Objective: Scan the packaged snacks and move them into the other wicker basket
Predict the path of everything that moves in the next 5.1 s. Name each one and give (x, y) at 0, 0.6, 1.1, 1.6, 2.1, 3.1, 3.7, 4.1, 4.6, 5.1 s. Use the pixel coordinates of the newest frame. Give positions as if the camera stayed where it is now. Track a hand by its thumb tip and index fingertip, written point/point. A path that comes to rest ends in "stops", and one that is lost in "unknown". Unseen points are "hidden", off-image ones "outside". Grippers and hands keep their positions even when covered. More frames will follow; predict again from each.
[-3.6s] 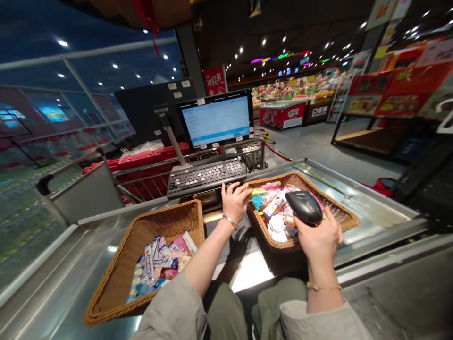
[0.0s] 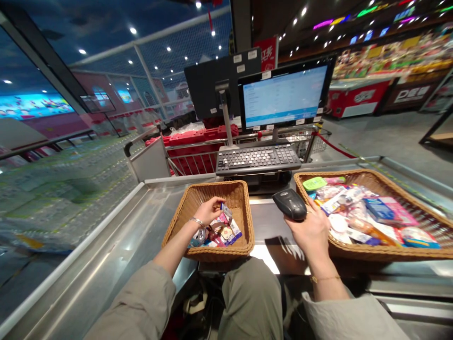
black handheld barcode scanner: (290, 204) (292, 205) (293, 204) (292, 204) (285, 205) (270, 211) (270, 212) (276, 210) (293, 205) (377, 205)
long white and blue snack stick: (220, 216) (226, 218) (227, 217) (227, 215) (227, 195) (253, 188) (252, 188) (255, 188) (270, 182) (334, 179)
left hand: (222, 211)/(225, 203) (217, 220)/(221, 215) (218, 221)/(221, 215) (220, 218)/(218, 216) (214, 197)/(214, 198) (233, 189)/(236, 192) (233, 191)/(235, 193) (235, 192)/(237, 192) (246, 183)/(249, 185) (297, 181)/(298, 184)
right hand: (288, 214)/(291, 209) (289, 215)/(292, 209) (289, 214)/(293, 209) (289, 214)/(292, 208) (285, 216)/(287, 207) (273, 219)/(272, 210) (273, 220)/(270, 214) (280, 218)/(278, 211) (295, 215)/(296, 208) (359, 210)/(394, 199)

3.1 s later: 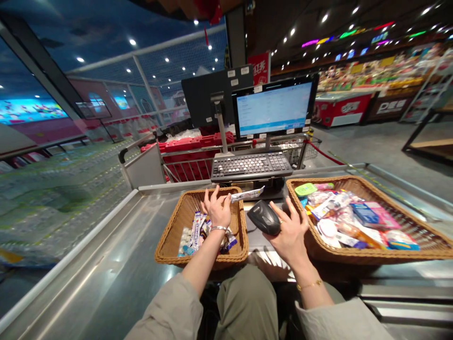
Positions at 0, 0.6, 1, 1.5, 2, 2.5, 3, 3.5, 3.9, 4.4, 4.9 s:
black handheld barcode scanner: (264, 217) (264, 218) (270, 216) (285, 211) (361, 210) (380, 214) (338, 209) (302, 207) (297, 209) stops
long white and blue snack stick: (247, 195) (246, 195) (249, 194) (262, 188) (321, 185) (344, 214) stops
left hand: (228, 196)/(231, 199) (227, 197)/(230, 199) (230, 198)/(232, 199) (241, 190)/(243, 191) (288, 187)/(289, 190) (318, 200)/(310, 191) (285, 206)/(284, 196) (226, 203)/(228, 197) (218, 225)/(221, 216) (214, 242)/(216, 240) (216, 235)/(216, 234)
right hand: (267, 225)/(265, 216) (267, 226)/(264, 220) (273, 223)/(271, 217) (288, 221)/(288, 213) (345, 214)/(375, 203) (360, 218)/(392, 210) (325, 214)/(346, 202) (294, 215)/(306, 203) (288, 216)/(299, 205) (289, 216)/(299, 207) (291, 217)/(300, 209)

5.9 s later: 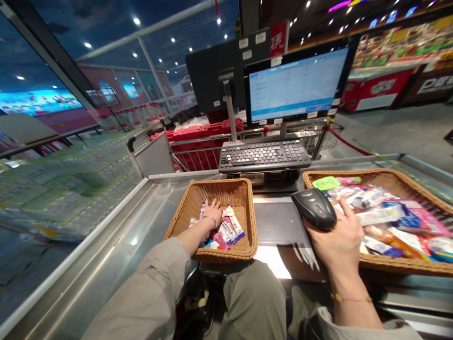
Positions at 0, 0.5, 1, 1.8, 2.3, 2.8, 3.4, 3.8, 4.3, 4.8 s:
black handheld barcode scanner: (314, 209) (311, 208) (301, 208) (292, 212) (290, 213) (289, 214) (290, 213) (312, 210) (358, 213) (402, 221)
pink and cream snack packet: (224, 212) (228, 208) (234, 193) (257, 191) (257, 192) (258, 192) (257, 192) (262, 192) (286, 191) (338, 196)
left hand: (226, 218)/(224, 211) (226, 208)/(224, 208) (231, 196)/(233, 187) (250, 195)/(253, 184) (252, 197)/(254, 185) (252, 197)/(254, 186) (251, 196)/(253, 185) (253, 197)/(257, 185) (273, 194)/(278, 182) (318, 198)/(325, 185)
right hand: (305, 215)/(315, 207) (305, 216)/(313, 205) (298, 217)/(305, 205) (291, 220)/(293, 211) (290, 221)/(291, 212) (292, 222)/(290, 212) (291, 222)/(291, 212) (309, 220)/(314, 206) (347, 221)/(364, 207) unknown

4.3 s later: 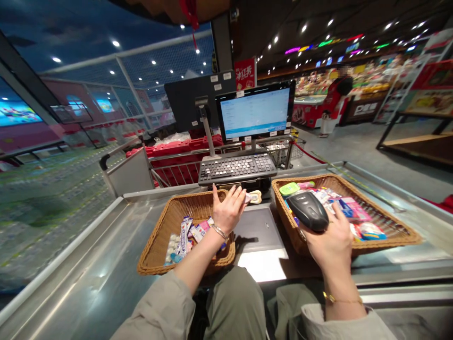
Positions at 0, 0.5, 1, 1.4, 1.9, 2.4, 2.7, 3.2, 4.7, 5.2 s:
black handheld barcode scanner: (308, 211) (336, 214) (367, 217) (348, 214) (304, 208) (260, 210) (254, 212) (257, 212) (252, 215) (252, 216)
pink and cream snack packet: (252, 197) (289, 198) (322, 222) (311, 227) stops
long white and blue snack stick: hidden (205, 239) (205, 239) (205, 239) (205, 239) (205, 239) (205, 239) (205, 239) (229, 195) (233, 196)
left hand: (246, 202)/(248, 191) (280, 202)/(283, 191) (308, 215)/(307, 194) (282, 212)/(280, 190) (216, 212)/(214, 194) (199, 224)/(205, 210) (198, 236)/(206, 229) (201, 234)/(204, 237) (218, 203)/(220, 197) (222, 205)/(224, 199)

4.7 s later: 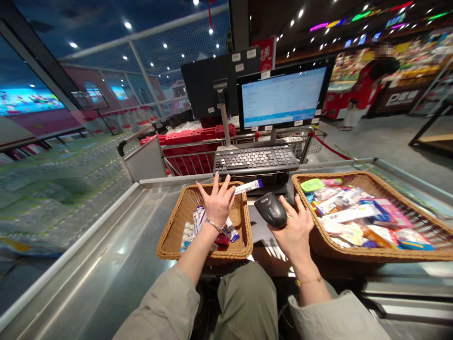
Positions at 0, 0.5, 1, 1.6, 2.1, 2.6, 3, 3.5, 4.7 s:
black handheld barcode scanner: (271, 210) (271, 211) (270, 212) (311, 208) (358, 212) (384, 217) (389, 218) (393, 219) (332, 206)
long white and blue snack stick: (248, 187) (252, 189) (251, 188) (269, 188) (299, 182) (316, 183) (322, 183) (335, 181) hidden
left hand: (234, 194)/(237, 189) (239, 197)/(241, 191) (238, 196)/(240, 191) (252, 195)/(254, 189) (280, 187)/(281, 183) (299, 185)/(300, 183) (305, 185)/(306, 184) (317, 187)/(318, 179) (263, 204)/(258, 184)
right hand: (272, 218)/(274, 209) (271, 219)/(273, 211) (269, 220)/(271, 211) (306, 217)/(316, 204) (346, 218)/(362, 210) (365, 221)/(384, 218) (369, 219)/(394, 219) (372, 223)/(391, 220) (320, 214)/(335, 207)

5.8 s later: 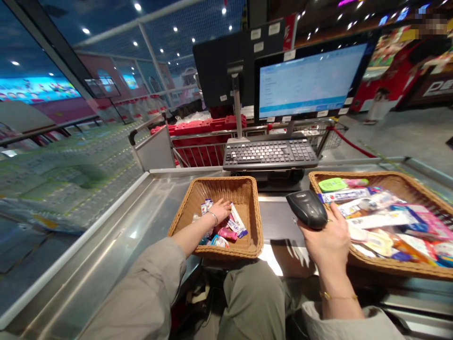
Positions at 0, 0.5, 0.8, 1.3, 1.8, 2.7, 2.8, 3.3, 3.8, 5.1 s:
black handheld barcode scanner: (307, 209) (308, 209) (308, 209) (308, 209) (308, 209) (307, 209) (305, 210) (304, 209) (295, 210) (292, 212)
long white and blue snack stick: (234, 225) (237, 217) (237, 217) (236, 217) (236, 219) (234, 201) (234, 197) (235, 198) (250, 187) (273, 185)
left hand: (225, 214)/(229, 217) (228, 214)/(229, 215) (227, 213)/(230, 211) (228, 221)/(228, 217) (227, 218)/(228, 218) (227, 208)/(227, 202) (227, 205)/(227, 198) (226, 202)/(228, 196) (236, 191)/(239, 185) (257, 191)/(257, 182)
right hand: (300, 218)/(307, 208) (301, 219)/(309, 208) (301, 218)/(309, 208) (301, 218)/(307, 208) (302, 219)/(308, 208) (301, 219)/(307, 211) (301, 219)/(306, 210) (300, 220)/(306, 208) (295, 220)/(298, 205) (292, 220)/(294, 210)

